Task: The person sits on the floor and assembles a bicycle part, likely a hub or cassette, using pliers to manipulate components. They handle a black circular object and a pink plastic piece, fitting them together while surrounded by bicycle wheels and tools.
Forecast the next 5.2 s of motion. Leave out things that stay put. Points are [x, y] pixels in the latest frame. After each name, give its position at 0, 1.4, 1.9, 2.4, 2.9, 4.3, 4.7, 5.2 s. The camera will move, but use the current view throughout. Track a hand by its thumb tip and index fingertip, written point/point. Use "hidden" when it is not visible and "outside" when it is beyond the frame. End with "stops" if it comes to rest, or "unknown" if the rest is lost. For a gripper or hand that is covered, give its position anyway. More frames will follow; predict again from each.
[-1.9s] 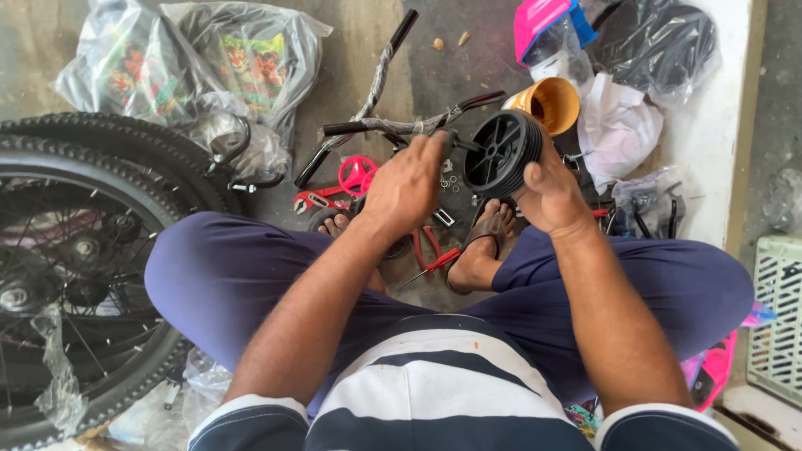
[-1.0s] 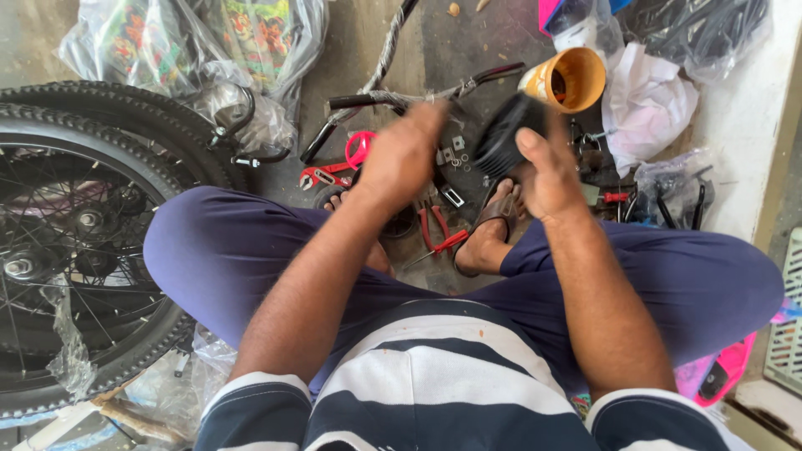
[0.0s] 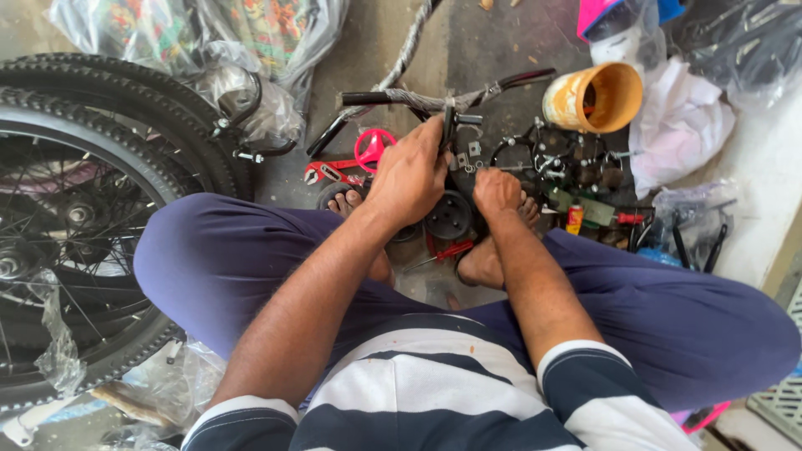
black plastic training wheel: [447, 215] [447, 215] [447, 215] [475, 202] [531, 175] [483, 124] [445, 95] [444, 131]
black metal bracket with axle: [449, 125] [485, 138] [474, 135] [483, 135] [495, 151] hidden [304, 167] [286, 156]
left hand: [447, 155]/[445, 118] [479, 175]/[479, 141] [471, 171]/[467, 144] [467, 167]/[471, 121] [462, 180]/[485, 130] [475, 154]/[472, 123] [425, 97]/[414, 43] [433, 125]/[427, 73]
right hand: [482, 178]/[485, 181] [511, 152]/[523, 131] [475, 181]/[498, 128] [440, 219]/[458, 163] [509, 231]/[572, 121] [513, 136]/[507, 128] [477, 167]/[478, 158] [473, 158]/[478, 163]

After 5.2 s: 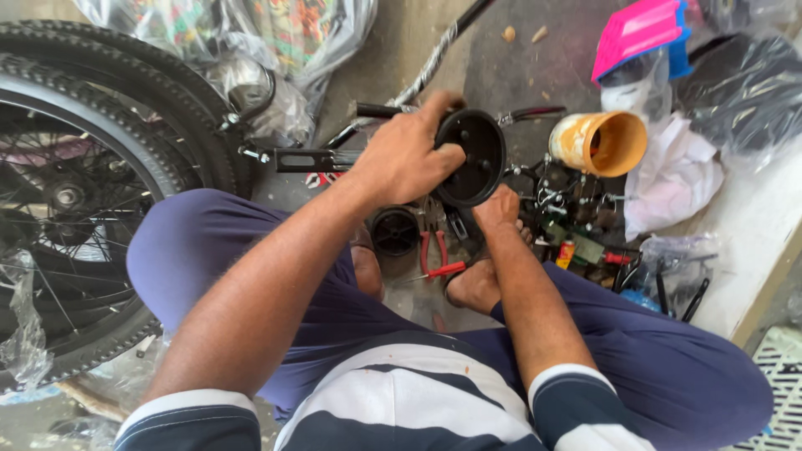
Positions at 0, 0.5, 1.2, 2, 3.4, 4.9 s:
black plastic training wheel: [467, 158] [480, 164] [487, 169] [479, 159] [487, 161] [465, 201]
black metal bracket with axle: [308, 160] [321, 146] [327, 150] [318, 149] [335, 138] [334, 141]
small metal washer: hidden [517, 152] [546, 173] hidden hidden hidden
left hand: [457, 151]/[456, 101] [476, 152]/[478, 112] [480, 161]/[485, 113] [466, 160]/[475, 107] [485, 163]/[492, 108] [501, 144]/[483, 152]
right hand: [473, 186]/[478, 191] [525, 156]/[529, 143] [546, 173]/[554, 161] [471, 189]/[483, 189] [503, 206]/[506, 188] [488, 202]/[480, 186]

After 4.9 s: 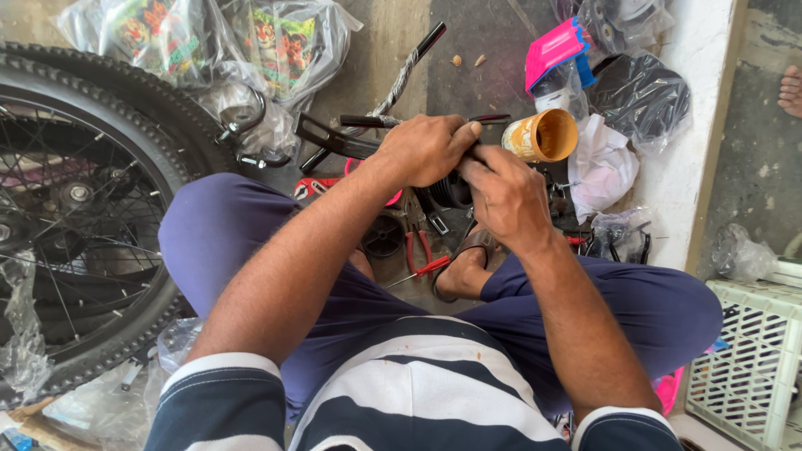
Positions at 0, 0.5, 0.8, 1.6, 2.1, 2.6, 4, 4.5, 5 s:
black plastic training wheel: [449, 185] [454, 188] [464, 178] [455, 188] [466, 170] [471, 162] [462, 115] [470, 107] [467, 101]
black metal bracket with axle: [333, 139] [334, 143] [333, 149] [336, 147] [341, 148] [340, 162] [352, 141] [352, 152] [351, 164]
red-handled pliers: [416, 238] [416, 238] [416, 238] [416, 238] [416, 238] [416, 238] [416, 238] [411, 216] [412, 215]
metal cotter pin: hidden hidden hidden hidden hidden [475, 162] [460, 114] [469, 107] hidden
left hand: [477, 125]/[460, 141] [480, 127]/[468, 138] [478, 135]/[464, 135] [480, 137]/[464, 134] [480, 145]/[471, 120] [462, 162]/[478, 122] [445, 107]/[439, 69] [472, 145]/[442, 61] [471, 149]/[440, 51]
right hand: [473, 173]/[465, 160] [473, 179]/[461, 166] [502, 173]/[495, 157] [462, 174]/[471, 164] [478, 162]/[485, 154] [497, 159]/[498, 131] [403, 273]/[404, 265] [401, 248]/[404, 242] [404, 244]/[406, 238]

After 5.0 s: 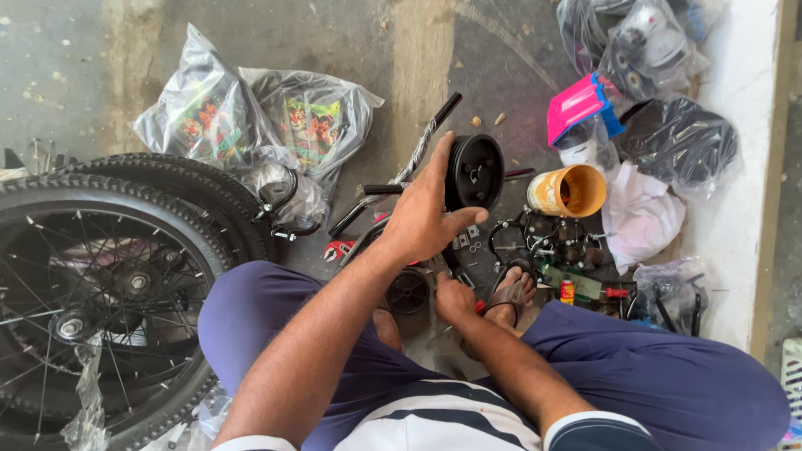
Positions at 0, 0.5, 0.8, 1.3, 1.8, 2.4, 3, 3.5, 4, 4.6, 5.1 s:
black plastic training wheel: [474, 173] [470, 176] [483, 185] [486, 191] [495, 195] [494, 200] [491, 204] [492, 222] [490, 229] [493, 236] [505, 220]
black metal bracket with axle: [363, 242] [353, 233] [362, 228] [363, 233] [370, 226] [372, 220] [370, 232] [380, 238] [373, 238] [371, 237] [368, 204]
red-handled pliers: [441, 271] [484, 291] hidden hidden [778, 397] outside outside [723, 304] [753, 332] outside outside
metal cotter pin: hidden hidden hidden hidden hidden hidden [492, 203] [496, 222] [490, 229] hidden hidden
left hand: [482, 219]/[443, 129] [473, 222]/[447, 131] [481, 230]/[467, 134] [479, 237]/[475, 141] [477, 243]/[488, 152] [473, 247]/[495, 164] [481, 211]/[481, 154] [490, 229]/[495, 178] [480, 237]/[493, 187] [485, 238]/[492, 192] [482, 236]/[506, 181]
right hand: [441, 291]/[444, 285] [452, 278]/[449, 283] [508, 323]/[492, 280] [499, 322]/[508, 259] [532, 292]/[532, 233] [535, 299]/[533, 274] [542, 298]/[540, 281] [527, 230]/[522, 215] [522, 239]/[516, 238] [511, 255]/[516, 260] [530, 319]/[520, 294]

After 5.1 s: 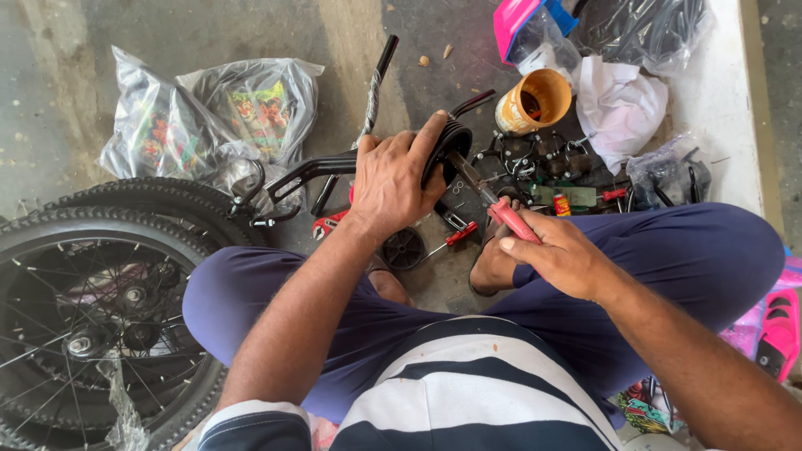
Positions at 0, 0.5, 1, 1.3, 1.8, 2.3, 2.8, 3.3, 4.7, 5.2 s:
black plastic training wheel: [450, 150] [453, 155] [452, 153] [452, 153] [447, 160] [449, 153] [450, 154] [450, 162] [425, 132] [429, 129]
black metal bracket with axle: [313, 169] [317, 166] [315, 164] [316, 164] [321, 166] [317, 171] [318, 170] [323, 176] [333, 213] [332, 201]
red-handled pliers: [494, 203] [499, 206] [504, 207] [500, 205] [489, 196] [502, 204] [502, 203] [496, 186] [487, 183] [481, 187]
left hand: [436, 173]/[437, 110] [438, 185]/[448, 117] [438, 177]/[447, 114] [436, 179]/[448, 115] [437, 188]/[447, 125] [437, 182]/[441, 116] [440, 181]/[445, 117] [437, 191]/[443, 127] [425, 146]/[387, 92] [440, 167]/[395, 88]
right hand: [507, 243]/[498, 223] [501, 245]/[509, 229] [509, 237]/[496, 225] [507, 238]/[498, 227] [524, 240]/[521, 212] [511, 236]/[507, 230] [510, 234]/[511, 238] [543, 209]/[552, 202] [502, 228]/[501, 220] [495, 246]/[477, 185]

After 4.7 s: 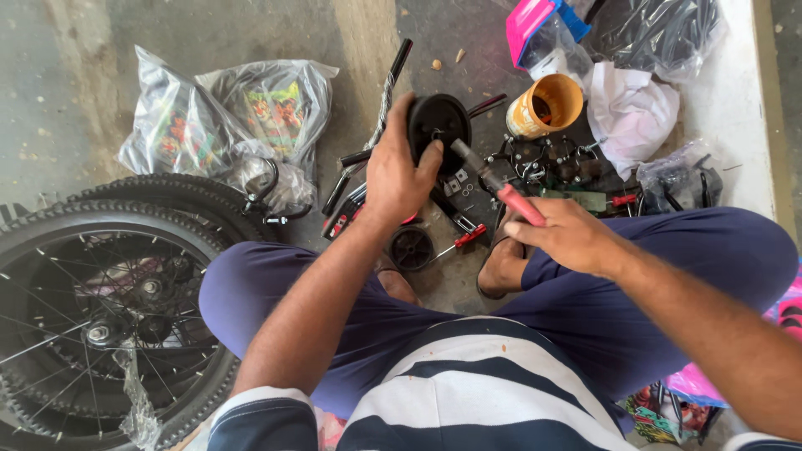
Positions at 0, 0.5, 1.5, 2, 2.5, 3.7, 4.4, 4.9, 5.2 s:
black plastic training wheel: [440, 133] [444, 130] [452, 134] [447, 132] [448, 136] [418, 113] [420, 107] [415, 113] [429, 113]
black metal bracket with axle: [347, 210] [347, 198] [339, 189] [347, 200] [339, 198] hidden hidden [333, 187] hidden
red-handled pliers: [499, 185] [496, 188] [505, 162] [498, 163] [499, 157] [486, 184] [457, 200] stops
pink plastic wheel cap: hidden hidden hidden hidden hidden [399, 203] [397, 189] [396, 178] [434, 82]
metal cotter pin: [437, 133] hidden hidden hidden hidden [417, 116] [417, 109] [415, 114] [428, 114]
left hand: [439, 147]/[404, 93] [454, 169]/[412, 89] [453, 175]/[437, 99] [460, 168]/[417, 89] [456, 178]/[425, 95] [429, 129]/[388, 79] [360, 93]/[386, 77] [354, 101]/[391, 82] [384, 95]/[403, 75]
right hand: [513, 230]/[511, 222] [506, 248]/[489, 187] [525, 210]/[511, 164] [520, 215]/[506, 168] [533, 189]/[515, 156] [499, 225]/[506, 214] [412, 214]/[414, 189] [418, 215]/[417, 178] [500, 153]/[523, 65]

